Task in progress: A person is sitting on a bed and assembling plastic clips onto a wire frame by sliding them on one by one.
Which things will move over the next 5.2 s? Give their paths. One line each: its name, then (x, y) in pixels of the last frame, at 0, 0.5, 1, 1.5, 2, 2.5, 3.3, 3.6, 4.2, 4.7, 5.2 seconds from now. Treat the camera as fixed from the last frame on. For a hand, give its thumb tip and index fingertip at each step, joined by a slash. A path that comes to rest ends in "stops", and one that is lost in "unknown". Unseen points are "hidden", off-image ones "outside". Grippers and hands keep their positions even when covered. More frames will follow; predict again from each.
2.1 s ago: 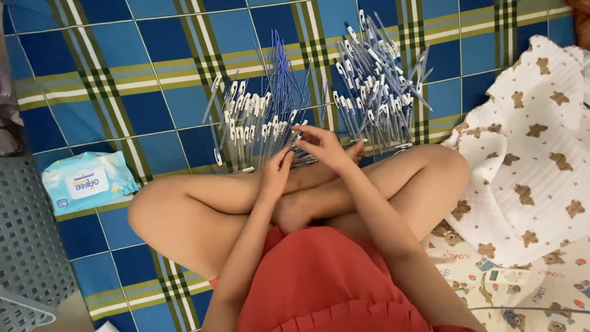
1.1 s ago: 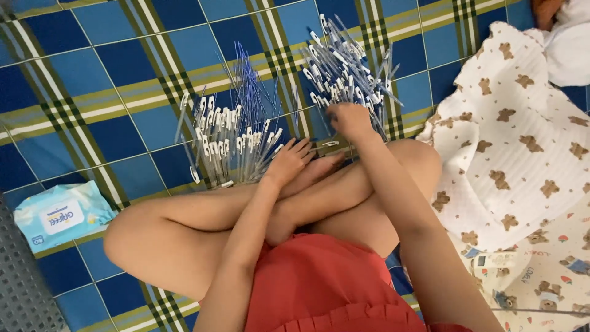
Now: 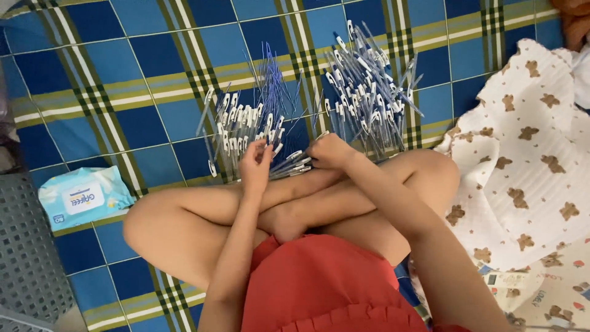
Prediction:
clear pen barrel with white clip: (267, 143) (273, 153) (275, 152) (281, 155) (283, 154) (285, 156) (286, 152) (289, 152) (290, 153) (297, 152) (368, 84)
thin blue pen refill: hidden (295, 120) (307, 144) (294, 144) (295, 144) (289, 153) (293, 147) hidden hidden hidden hidden
left hand: (270, 145)/(267, 142) (274, 154)/(265, 138) (275, 150)/(270, 147) (284, 153)/(279, 150) (282, 154)/(282, 150) (285, 156)/(286, 154) (284, 154)/(286, 150) (286, 156)/(287, 151) (286, 155)/(287, 151) (293, 159)/(290, 148) (263, 146)/(258, 138)
right hand: (313, 160)/(315, 155) (301, 118)/(302, 121) (315, 128)/(316, 127) (308, 134)/(306, 137) (307, 136)/(309, 140) (290, 155)/(290, 152) (298, 144)/(298, 139) (298, 138)/(293, 142) (293, 144)/(300, 144) (297, 141)/(297, 117) (358, 89)/(366, 77)

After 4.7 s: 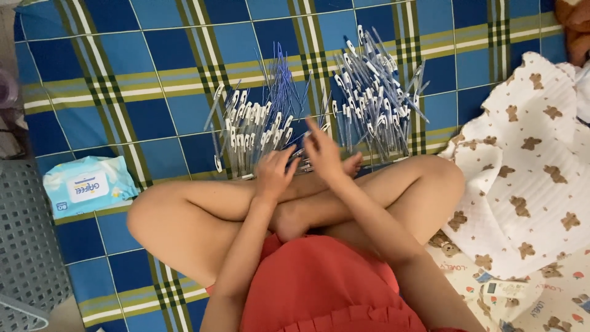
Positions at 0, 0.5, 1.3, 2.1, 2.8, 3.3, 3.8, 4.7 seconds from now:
clear pen barrel with white clip: (302, 150) (375, 88) hidden hidden hidden hidden hidden hidden
clear pen barrel with white clip: hidden hidden (277, 142) (292, 150) (289, 147) (286, 145) (289, 145) (295, 148)
thin blue pen refill: hidden hidden (302, 101) (305, 134) (297, 138) (303, 137) (303, 133) (306, 137)
left hand: (298, 158)/(296, 146) (269, 144)/(264, 136) (276, 146)/(274, 142) (293, 157)/(292, 149) (290, 152)/(290, 144) (285, 148)/(286, 141) (287, 147)/(290, 139) (291, 151)/(296, 143)
right hand: (303, 140)/(304, 116) (365, 93)/(373, 81) (306, 108)/(308, 103) (308, 129)/(319, 97) (298, 133)/(295, 127) (310, 135)/(311, 137) (310, 131)/(312, 132) (312, 124)/(306, 119)

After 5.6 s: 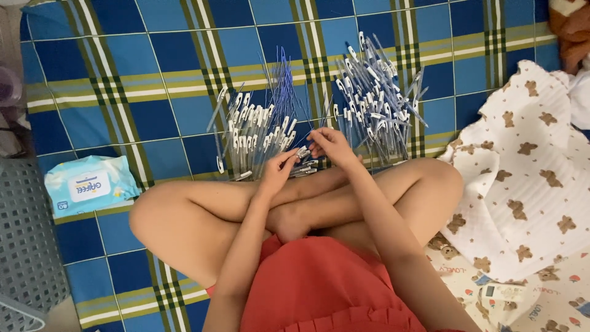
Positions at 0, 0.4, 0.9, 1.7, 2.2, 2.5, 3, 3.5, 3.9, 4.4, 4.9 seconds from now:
right hand: (312, 131)/(309, 137) (308, 133)/(306, 145) (308, 131)/(307, 144) (309, 141)/(301, 146) (311, 132)/(312, 124) (313, 131)/(310, 124) (316, 127)/(313, 120) (309, 131)/(314, 130) (308, 135)/(310, 137) (307, 137)/(313, 138) (302, 145)/(301, 141)

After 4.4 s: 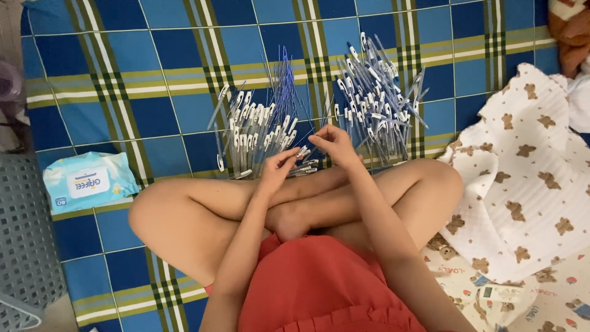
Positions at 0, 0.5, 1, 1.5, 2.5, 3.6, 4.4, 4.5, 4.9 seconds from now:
clear pen barrel with white clip: (301, 151) (301, 151) (377, 97) hidden hidden hidden hidden hidden hidden
clear pen barrel with white clip: hidden hidden (285, 145) (288, 146) (299, 150) (294, 147) (296, 149) stops
thin blue pen refill: hidden hidden hidden (307, 122) (311, 133) (307, 140) stops
left hand: (296, 157)/(300, 146) (295, 157)/(300, 146) (285, 150)/(281, 142) (287, 151)/(284, 146) (301, 157)/(299, 145) (295, 151)/(293, 141) (296, 154)/(296, 144) (296, 153)/(297, 143) (299, 155)/(301, 146)
right hand: (308, 136)/(315, 138) (304, 145)/(303, 140) (370, 101)/(374, 89) (310, 122)/(311, 115) (309, 132)/(321, 106) (309, 135)/(308, 125) (309, 139)/(308, 137) (309, 141)/(309, 140) (312, 132)/(308, 135)

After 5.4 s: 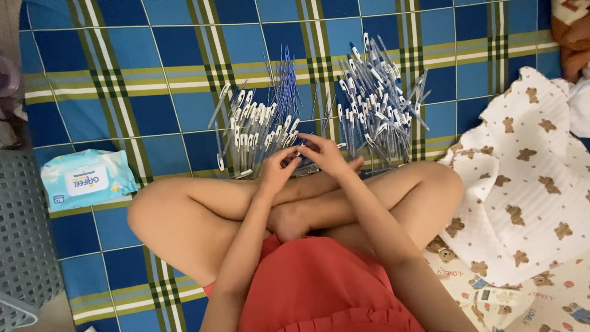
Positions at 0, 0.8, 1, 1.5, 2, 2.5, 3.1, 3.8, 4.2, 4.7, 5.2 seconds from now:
clear pen barrel with white clip: (299, 152) (355, 103) hidden hidden hidden hidden hidden hidden hidden hidden hidden
thin blue pen refill: hidden hidden hidden hidden (291, 111) (288, 124) (316, 103) (302, 130) (307, 122) (307, 122) (298, 132)
left hand: (300, 158)/(299, 146) (285, 148)/(283, 145) (276, 146)/(275, 141) (276, 147)/(274, 140) (276, 147)/(275, 140) (284, 143)/(279, 139) (287, 146)/(286, 148) (288, 149)/(289, 152) (289, 148)/(285, 133) (293, 151)/(293, 141) (290, 148)/(291, 140)
right hand: (295, 149)/(294, 134) (348, 102)/(348, 92) (313, 108)/(317, 103) (316, 102)/(320, 91) (294, 116)/(300, 118) (281, 133)/(284, 132) (316, 109)/(317, 106) (296, 136)/(298, 133) (307, 128)/(317, 114) (310, 123)/(330, 96) (299, 134)/(293, 130)

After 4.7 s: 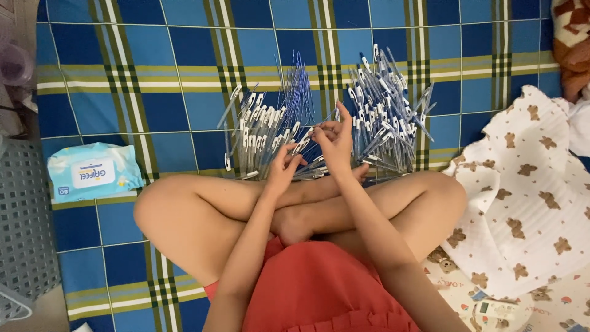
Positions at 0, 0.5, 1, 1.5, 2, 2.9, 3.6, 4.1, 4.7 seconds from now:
clear pen barrel with white clip: (297, 148) (295, 147) (292, 148) (293, 148) (297, 149) (303, 155) (306, 157) (353, 126) hidden
thin blue pen refill: (315, 127) (306, 137) (308, 149) (308, 149) (312, 149) (319, 142) (313, 148) hidden hidden
left hand: (300, 155)/(300, 145) (297, 152)/(299, 144) (294, 152)/(294, 144) (295, 153)/(294, 144) (297, 154)/(297, 145) (305, 159)/(306, 147) (308, 165)/(310, 153) (296, 151)/(294, 142) (291, 155)/(284, 153)
right hand: (319, 128)/(339, 103) (307, 139)/(301, 134) (315, 149)/(313, 148) (315, 153)/(312, 150) (320, 151)/(319, 146) (327, 139)/(324, 135) (312, 148)/(309, 139) (345, 133)/(344, 117) (318, 102)/(314, 97)

